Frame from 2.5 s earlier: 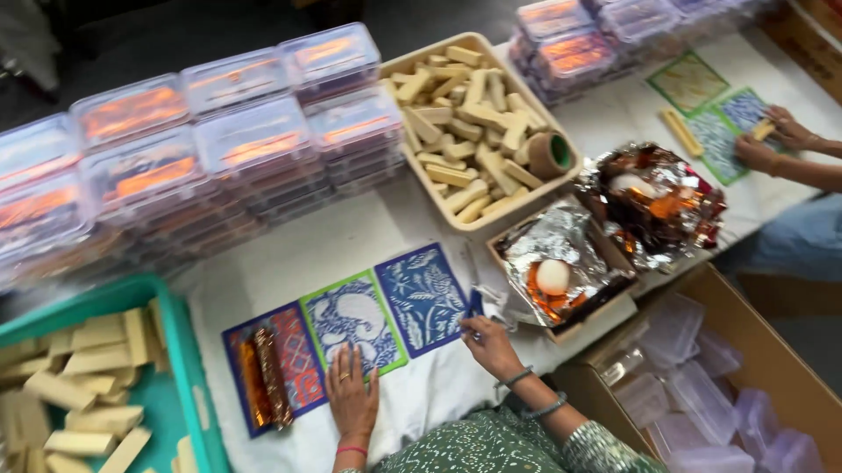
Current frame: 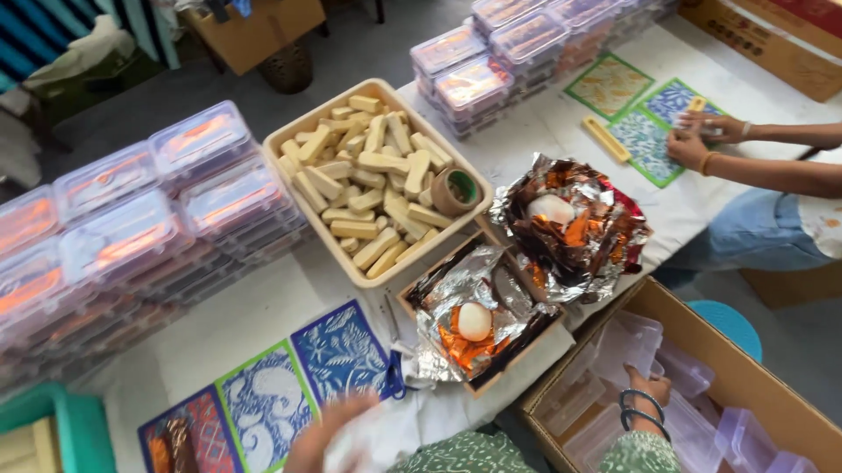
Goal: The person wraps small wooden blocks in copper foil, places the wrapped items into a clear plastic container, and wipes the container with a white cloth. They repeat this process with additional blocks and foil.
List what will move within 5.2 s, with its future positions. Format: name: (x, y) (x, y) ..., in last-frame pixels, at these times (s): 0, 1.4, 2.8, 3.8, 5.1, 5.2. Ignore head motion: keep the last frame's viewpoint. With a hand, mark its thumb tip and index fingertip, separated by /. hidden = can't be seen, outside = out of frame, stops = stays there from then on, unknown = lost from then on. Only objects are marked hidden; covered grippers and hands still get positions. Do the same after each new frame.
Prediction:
clear plastic hinged container: (629, 349) (293, 395) (268, 411) (278, 418) (282, 373) (286, 381)
white wiping cloth: (375, 436) (451, 359) (278, 350) (309, 363) (329, 329) (313, 321)
left hand: (350, 457)/(338, 424) (290, 402)/(295, 384) (302, 418)/(269, 386) (240, 408)/(243, 386) (271, 402)/(285, 388) (279, 401)/(292, 385)
right hand: (625, 362)/(653, 376) (446, 381)/(438, 359) (292, 363)/(289, 353) (324, 375)/(319, 358) (347, 331)/(344, 319) (347, 319)/(340, 311)

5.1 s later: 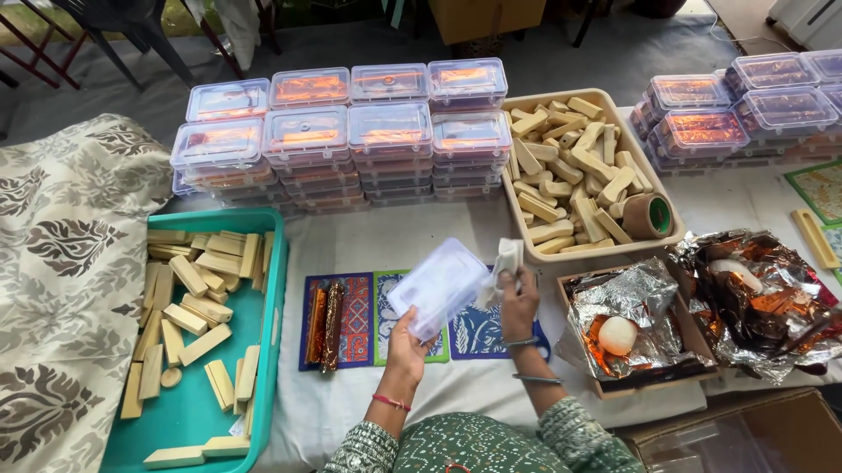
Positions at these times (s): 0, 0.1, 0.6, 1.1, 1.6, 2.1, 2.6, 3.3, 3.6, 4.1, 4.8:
clear plastic hinged container: (438, 286) (451, 290) (430, 288) (429, 284) (432, 290) (444, 306) (449, 311) (452, 317) (454, 320) (425, 305) (437, 292)
white wiping cloth: (505, 264) (495, 252) (500, 294) (514, 319) (514, 319) (514, 319) (514, 319) (514, 319) (514, 319) (497, 308) (411, 282)
left hand: (409, 308)/(417, 304) (419, 310)/(427, 304) (407, 304)/(410, 304) (417, 309)/(407, 306) (419, 315)/(410, 309) (406, 315)/(389, 304) (447, 347)/(402, 288) (444, 354)/(398, 296) (444, 361)/(405, 296) (381, 290)/(397, 289) (388, 294)/(413, 283)
right hand: (502, 278)/(501, 267) (507, 268)/(500, 259) (499, 304)/(503, 291) (436, 321)/(436, 324) (440, 326)/(441, 333) (448, 327)/(446, 332) (477, 335)/(476, 334) (488, 323)/(489, 330) (485, 316)/(487, 325) (513, 328)/(500, 314) (427, 307)/(416, 285)

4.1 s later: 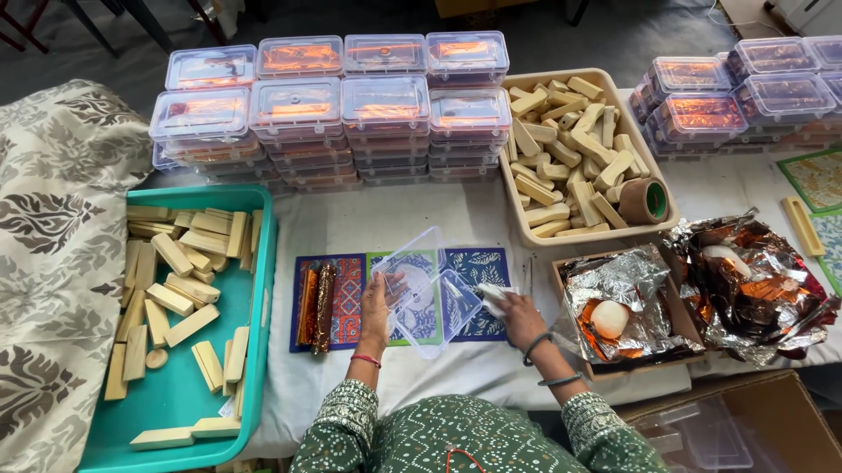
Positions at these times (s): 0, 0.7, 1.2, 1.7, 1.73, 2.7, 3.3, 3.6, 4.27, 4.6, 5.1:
clear plastic hinged container: (424, 292) (437, 279) (442, 269) (411, 274) (408, 271) (427, 266) (421, 260) (427, 261) (416, 253) (404, 258) (422, 270)
white wiping cloth: (496, 297) (412, 269) (417, 286) (455, 268) (459, 268) (449, 286) (416, 315) (442, 284) (418, 312) (496, 262) (457, 267)
left hand: (379, 276)/(394, 275) (387, 281)/(412, 270) (394, 272)/(415, 257) (371, 273)/(385, 254) (374, 272)/(384, 253) (406, 278)/(423, 263) (391, 256)/(408, 248) (404, 258)/(420, 253) (385, 257)/(401, 247) (363, 256)/(378, 249) (391, 272)/(409, 265)
right hand: (510, 317)/(497, 301) (426, 294)/(415, 272) (432, 310)/(419, 296) (457, 294)/(452, 281) (460, 293)/(455, 281) (440, 307)/(446, 288) (422, 327)/(409, 316) (458, 283)/(443, 267) (426, 328)/(418, 320) (500, 279)/(499, 270) (460, 283)/(463, 276)

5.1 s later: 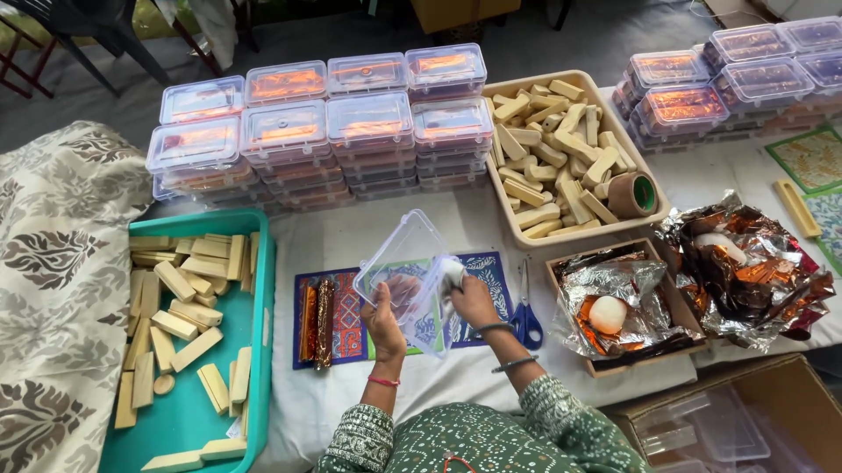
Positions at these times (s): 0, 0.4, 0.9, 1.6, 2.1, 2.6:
white wiping cloth: (450, 275) (429, 285) (443, 321) (419, 325) (520, 319) (532, 327)
left hand: (381, 284)/(399, 276) (374, 270)/(389, 258) (371, 269)/(388, 262) (390, 273)/(403, 264) (352, 270)/(365, 265) (367, 294)/(355, 287)
right hand: (454, 290)/(457, 282) (428, 304)/(420, 285) (456, 330)/(452, 323) (427, 341)/(424, 338) (506, 327)/(505, 304) (456, 299)/(455, 299)

